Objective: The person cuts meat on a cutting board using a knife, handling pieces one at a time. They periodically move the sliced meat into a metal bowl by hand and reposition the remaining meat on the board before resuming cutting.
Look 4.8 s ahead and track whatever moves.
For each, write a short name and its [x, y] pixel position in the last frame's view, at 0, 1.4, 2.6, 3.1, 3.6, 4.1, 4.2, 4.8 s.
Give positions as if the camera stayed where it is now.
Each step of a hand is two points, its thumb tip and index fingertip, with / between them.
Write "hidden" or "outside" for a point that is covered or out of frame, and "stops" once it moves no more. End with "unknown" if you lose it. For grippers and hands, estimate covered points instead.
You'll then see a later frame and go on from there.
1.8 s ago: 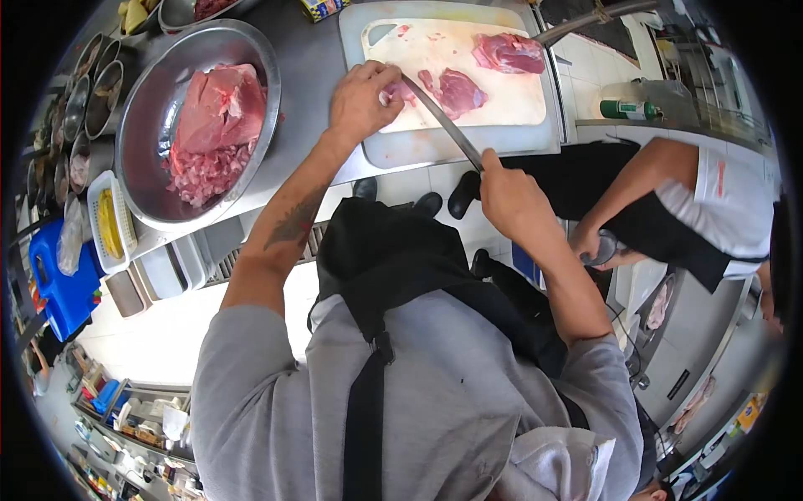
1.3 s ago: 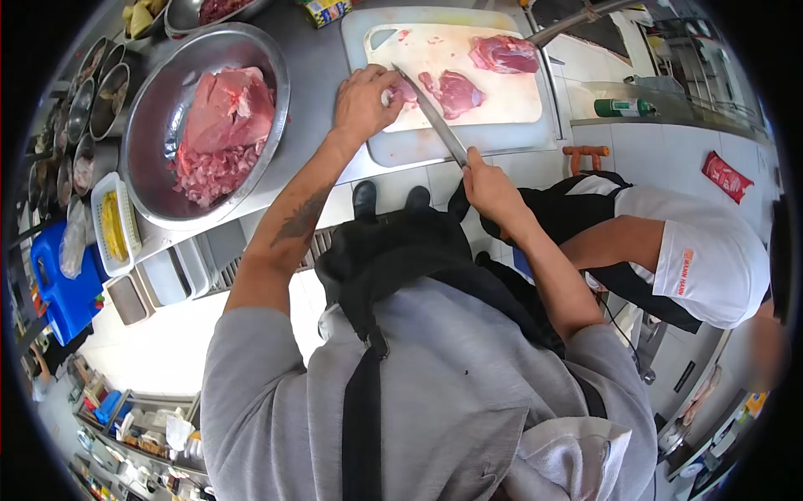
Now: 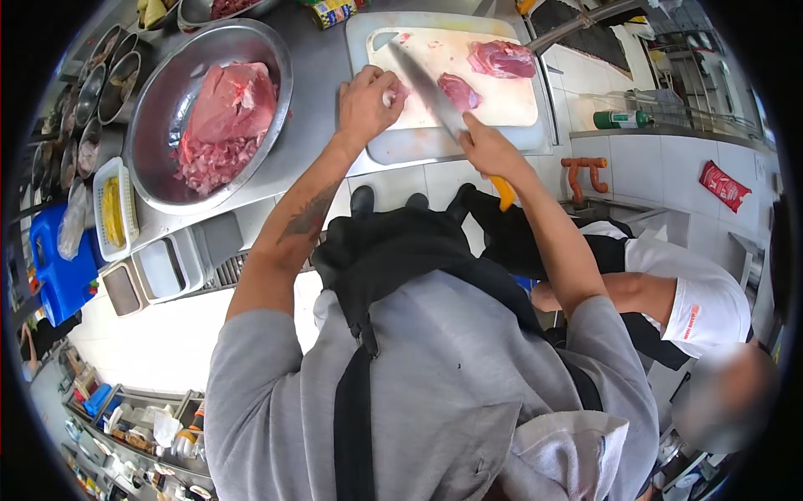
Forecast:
large knife with yellow handle: [452, 119] [535, 133] [526, 163] [489, 171] [489, 157] [475, 140] [475, 137] [451, 133]
small strip of raw meat: [397, 94] [424, 88] [424, 88] [422, 86] [427, 96] [423, 97] [422, 95] [416, 95]
left hand: [399, 95]/[397, 85] [393, 50]/[389, 34] [440, 57]/[433, 51] [424, 92]/[427, 72] [420, 76]/[420, 59] [423, 99]/[423, 78] [420, 99]/[420, 80] [416, 96]/[414, 80]
right hand: [458, 135]/[462, 128] [531, 142]/[526, 146] [525, 176]/[517, 175] [491, 184]/[487, 187] [493, 175]/[496, 177] [488, 163]/[492, 160] [494, 163]/[496, 155] [471, 155]/[467, 141]

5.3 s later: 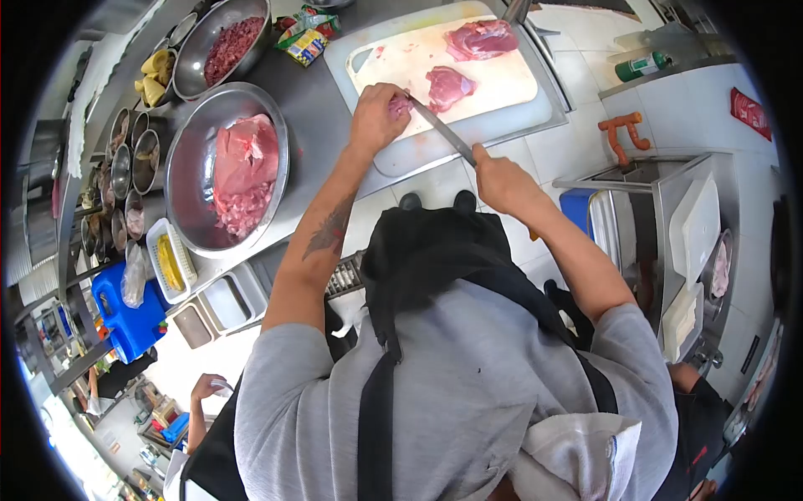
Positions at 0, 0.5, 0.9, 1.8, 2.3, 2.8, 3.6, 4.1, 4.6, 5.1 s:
large knife with yellow handle: [457, 143] [440, 111] [436, 128] [418, 104] [395, 109] [443, 106] [500, 119] [477, 148] [469, 135] [413, 157]
small strip of raw meat: [399, 105] [396, 112] [391, 111] [391, 114] [382, 117] [396, 103] [396, 103] [392, 100] [398, 101] [374, 104]
left hand: [404, 106]/[400, 90] [402, 111]/[393, 94] [396, 108]/[389, 96] [391, 111]/[384, 102] [392, 115]/[387, 111] [361, 69]/[355, 60] [393, 63]/[382, 52] [395, 93]/[394, 78] [400, 94]/[405, 85] [369, 79]/[364, 67]
right hand: [485, 169]/[481, 152] [455, 125]/[459, 118] [457, 144]/[461, 135] [438, 125]/[439, 112] [421, 126]/[415, 112] [448, 114]/[443, 111] [503, 127]/[501, 130] [484, 162]/[484, 157] [476, 150]/[478, 139] [422, 173]/[430, 173]

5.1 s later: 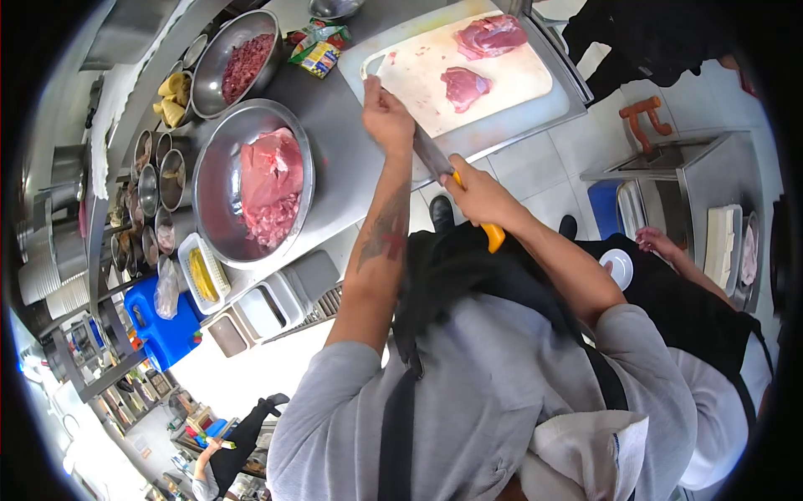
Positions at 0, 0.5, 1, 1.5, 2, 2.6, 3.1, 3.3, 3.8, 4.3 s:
large knife with yellow handle: [434, 160] [469, 136] [495, 143] [553, 143] [539, 157] [513, 154] [479, 106] [462, 80] [466, 140] [519, 205]
flat pink piece of raw meat: [464, 88] [464, 88] [464, 88] [464, 88] [454, 95] [452, 93] [451, 87] [450, 88] [459, 102] [469, 140]
left hand: [384, 86]/[377, 75] [204, 200]/[204, 193] [380, 126]/[376, 123] [351, 139]/[345, 127] [457, 102]/[468, 75] [469, 120]/[451, 77] [470, 118]/[455, 75] [466, 122]/[454, 80] [466, 129]/[455, 84] [450, 86]/[444, 60]
right hand: [444, 175]/[452, 175] [486, 172]/[490, 161] [509, 175]/[507, 161] [561, 170]/[562, 160] [548, 175]/[549, 178] [527, 170]/[522, 133] [486, 113]/[486, 83] [466, 87]/[466, 62] [471, 155]/[476, 123] [533, 216]/[522, 181]

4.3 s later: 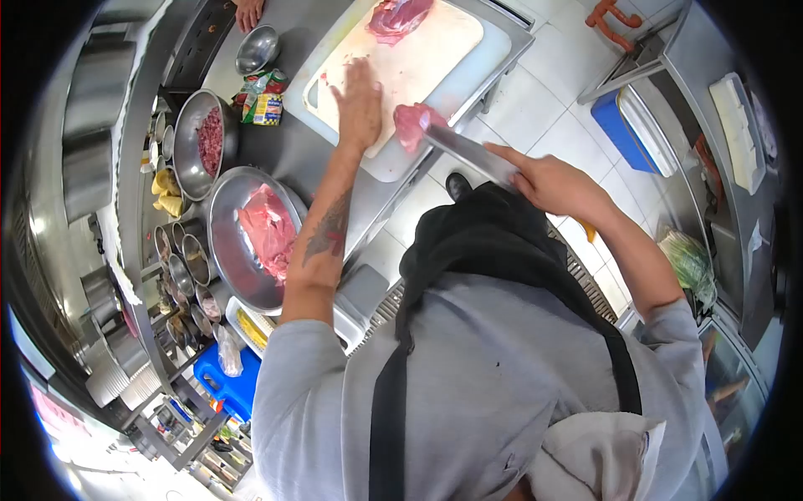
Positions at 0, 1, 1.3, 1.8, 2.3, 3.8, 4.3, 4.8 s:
large knife with yellow handle: [494, 168] [478, 106] [489, 103] [482, 100] [442, 92] [449, 116] [406, 91] [382, 93]
flat pink piece of raw meat: [415, 125] [356, 109] [327, 118] [379, 71] [392, 61] stops
thin slice of raw meat: [360, 78] hidden hidden hidden [369, 92] [368, 106] [362, 105] [362, 108]
left hand: [378, 82]/[363, 59] [321, 110]/[321, 104] [370, 76]/[363, 67] [381, 81]/[362, 72] [377, 92]/[360, 79] [368, 100]/[356, 91] stops
right hand: [513, 174]/[487, 142] [494, 117]/[484, 85] [500, 118]/[512, 120] [491, 119]/[506, 123] [474, 105]/[473, 96] [471, 125]/[468, 112] [427, 100]/[431, 91] [399, 95]/[393, 84]

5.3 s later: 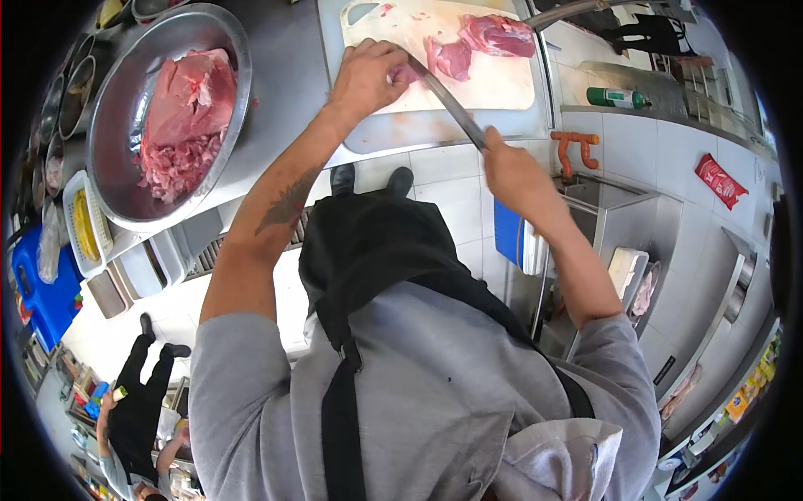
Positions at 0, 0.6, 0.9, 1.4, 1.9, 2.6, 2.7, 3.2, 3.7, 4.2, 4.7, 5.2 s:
large knife with yellow handle: [468, 125] [477, 130] [432, 80] [513, 121] [519, 142] [468, 129] [464, 130] [476, 140] [451, 86] [420, 93] [446, 89] [395, 79]
thin slice of raw meat: [404, 73] [406, 73] [401, 75] [431, 65] [435, 68] [409, 77] [413, 80] [401, 80] [398, 78] [393, 76] [393, 79] [381, 84]
left hand: [402, 73]/[403, 60] [398, 72]/[400, 62] [400, 73]/[400, 63] [438, 1]/[449, 6] [419, 70]/[442, 52] [417, 82]/[407, 47] [423, 78]/[410, 50] [405, 74]/[405, 63] [407, 73]/[397, 60] [396, 78]/[397, 66] [389, 75]/[385, 64] [383, 73]/[380, 66]
right hand: [480, 144]/[483, 135] [491, 149]/[496, 136] [443, 92]/[444, 80] [515, 134]/[505, 125] [519, 156]/[512, 151] [474, 145]/[476, 140] [470, 149]/[475, 140] [498, 174]/[497, 154] [460, 108]/[465, 97] [439, 112]/[440, 101] [457, 105]/[463, 97] [421, 101]/[419, 84]

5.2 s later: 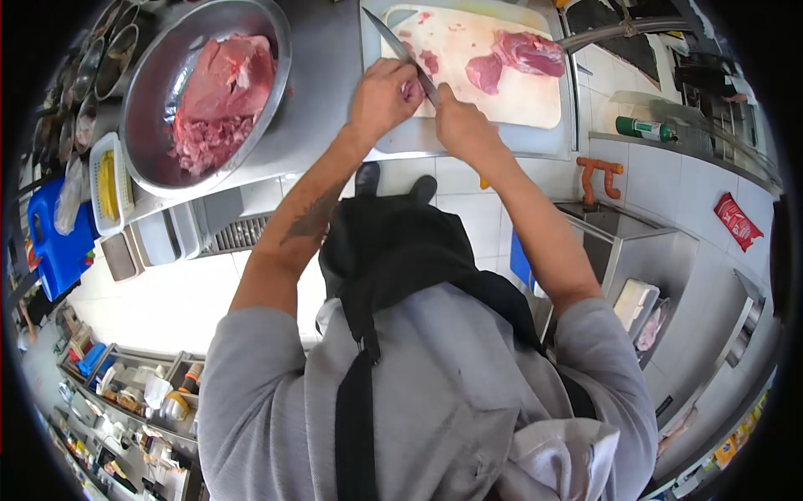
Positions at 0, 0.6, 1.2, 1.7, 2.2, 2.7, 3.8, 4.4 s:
large knife with yellow handle: [427, 85] [451, 115] [411, 69] [470, 99] [494, 117] [483, 133] [589, 159] [581, 173]
thin slice of raw meat: [412, 88] [415, 91] [404, 92] [435, 82] [434, 77] [423, 73] hidden hidden
left hand: [416, 79]/[412, 71] [409, 89]/[410, 79] [408, 82]/[407, 76] [426, 22]/[437, 28] [449, 51]/[444, 49] [443, 33]/[431, 30] [486, 136]/[494, 124] [175, 115]/[167, 123]
right hand: [449, 108]/[448, 93] [465, 129]/[474, 121] [421, 83]/[426, 67] [474, 107]/[469, 106] [499, 124]/[500, 128] [484, 142]/[481, 144] [582, 173]/[580, 157] [576, 187]/[571, 183]

